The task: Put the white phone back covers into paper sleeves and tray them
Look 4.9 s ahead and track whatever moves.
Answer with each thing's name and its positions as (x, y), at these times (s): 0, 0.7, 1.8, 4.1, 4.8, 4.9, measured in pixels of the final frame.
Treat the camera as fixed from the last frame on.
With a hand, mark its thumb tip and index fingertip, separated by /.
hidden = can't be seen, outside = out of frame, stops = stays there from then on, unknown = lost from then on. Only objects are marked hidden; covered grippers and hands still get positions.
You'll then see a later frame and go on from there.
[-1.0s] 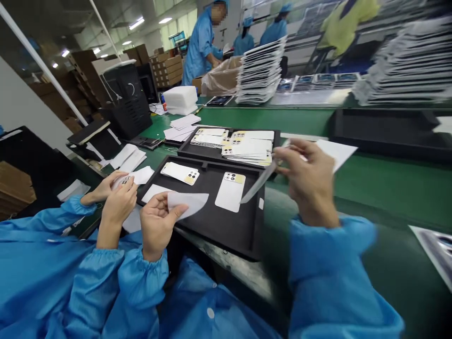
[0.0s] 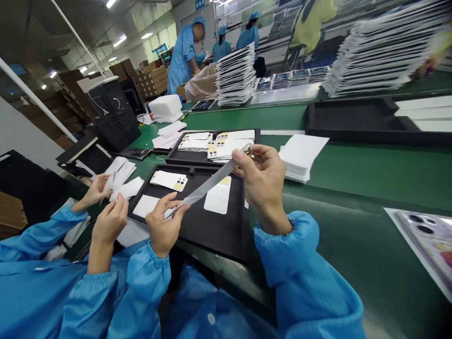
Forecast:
white paper sleeve: (182, 205) (161, 216) (119, 199) (127, 218) (157, 204) (157, 204)
white phone back cover: (218, 176) (187, 198) (172, 185) hidden hidden hidden
left hand: (186, 204)/(175, 193) (183, 203)/(173, 193) (162, 196)/(163, 194) (138, 218)/(148, 223) (196, 243)/(199, 247) (197, 241)/(199, 246)
right hand: (234, 151)/(247, 150) (192, 189)/(199, 185) (191, 180)/(188, 175) (164, 209)/(166, 201) (298, 166)/(297, 166) (300, 168)/(297, 164)

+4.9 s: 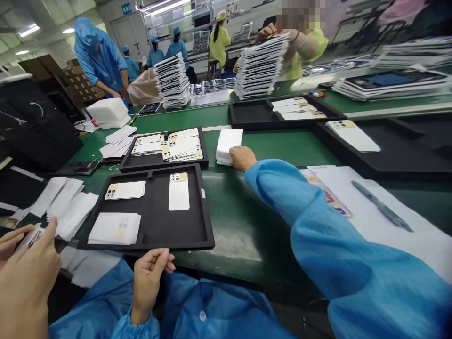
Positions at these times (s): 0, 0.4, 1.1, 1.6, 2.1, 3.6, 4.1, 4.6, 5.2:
white paper sleeve: (230, 140) (229, 139) (167, 258) (167, 251) (163, 245) hidden hidden (158, 213) (160, 220)
white phone back cover: (179, 191) (179, 191) (179, 191) (178, 204) (181, 216) (204, 144) (185, 162) (181, 177) (162, 200)
left hand: (168, 250)/(171, 254) (169, 251)/(169, 251) (160, 257)/(164, 258) (157, 232)/(160, 233) (153, 232)/(152, 227) unknown
right hand: (233, 158)/(231, 156) (232, 147)/(231, 149) (166, 183)/(170, 190) (168, 181)/(178, 182) (166, 187)/(178, 189) (216, 142)/(225, 126) (201, 153)/(211, 134) (195, 168)/(198, 148) (171, 188)/(164, 179)

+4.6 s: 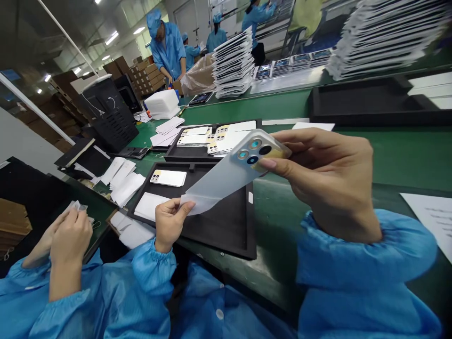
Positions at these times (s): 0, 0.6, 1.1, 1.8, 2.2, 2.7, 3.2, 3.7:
white paper sleeve: (198, 202) (198, 211) (193, 215) (166, 183) (157, 192) (158, 193) (161, 192) (165, 193)
white phone back cover: (234, 170) (206, 191) (197, 198) (193, 174) (181, 184) (181, 186) (177, 187) (171, 192)
left hand: (194, 201)/(192, 200) (194, 202)/(192, 201) (193, 201)/(191, 199) (184, 199)/(190, 196) (165, 195)/(165, 189) (165, 196)/(164, 187) (173, 194)/(170, 184) (177, 196)/(172, 185)
right hand: (255, 162)/(266, 138) (217, 181)/(211, 169) (204, 190)/(199, 182) (209, 170)/(218, 160) (195, 184)/(200, 174) (193, 185)/(197, 176) (189, 188)/(194, 181) (188, 192)/(187, 194)

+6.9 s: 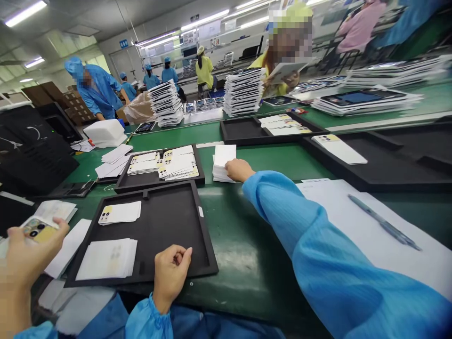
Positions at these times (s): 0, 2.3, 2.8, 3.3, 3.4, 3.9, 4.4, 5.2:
white paper sleeve: (225, 156) hidden (157, 291) (147, 237) (145, 226) (144, 226) (140, 240) (152, 249)
white phone back cover: (120, 213) (124, 219) (142, 199) (204, 178) (198, 181) (180, 185) (158, 202) (150, 236)
right hand: (225, 171)/(227, 169) (126, 224)/(125, 207) (138, 212)/(143, 182) (197, 183)/(191, 161) (190, 185)/(187, 163) (173, 193)/(179, 167) (144, 214)/(161, 178) (150, 217)/(140, 213)

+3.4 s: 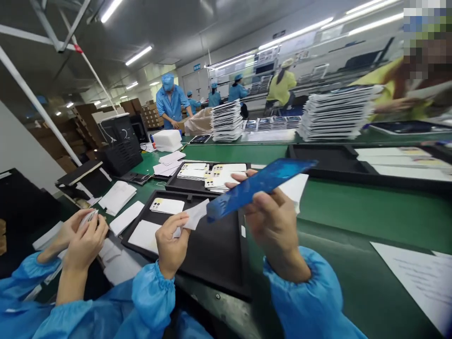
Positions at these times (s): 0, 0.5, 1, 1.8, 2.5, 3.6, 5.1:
white paper sleeve: (194, 216) (192, 216) (187, 225) (195, 237) (199, 238) (203, 245) (186, 220)
white phone back cover: (260, 188) (239, 189) (213, 199) (199, 223) (199, 226) (201, 236) (187, 220)
left hand: (185, 222)/(190, 221) (188, 220)/(192, 219) (190, 223)/(192, 220) (191, 221)/(190, 221) (196, 222)/(181, 208) (191, 233)/(194, 237) (194, 229)/(174, 206)
right hand: (252, 190)/(249, 173) (233, 192)/(239, 175) (202, 202)/(218, 181) (204, 208)/(194, 204) (200, 213)/(194, 214) (198, 223)/(194, 230) (188, 218)/(188, 217)

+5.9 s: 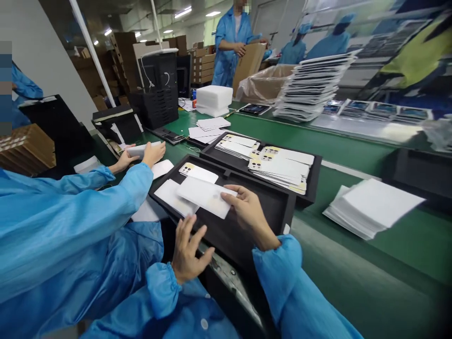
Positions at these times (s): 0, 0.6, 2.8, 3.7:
white paper sleeve: (206, 196) (177, 198) hidden hidden
white phone back cover: (208, 196) (179, 199) hidden hidden
stack of sleeved phone covers: (174, 199) (174, 199) (170, 201) (144, 141)
left hand: (209, 245)/(205, 225) (190, 214)/(179, 198) unknown
right hand: (220, 192)/(224, 187) (187, 191)/(194, 191) (172, 209)/(174, 211) (167, 185)/(174, 181)

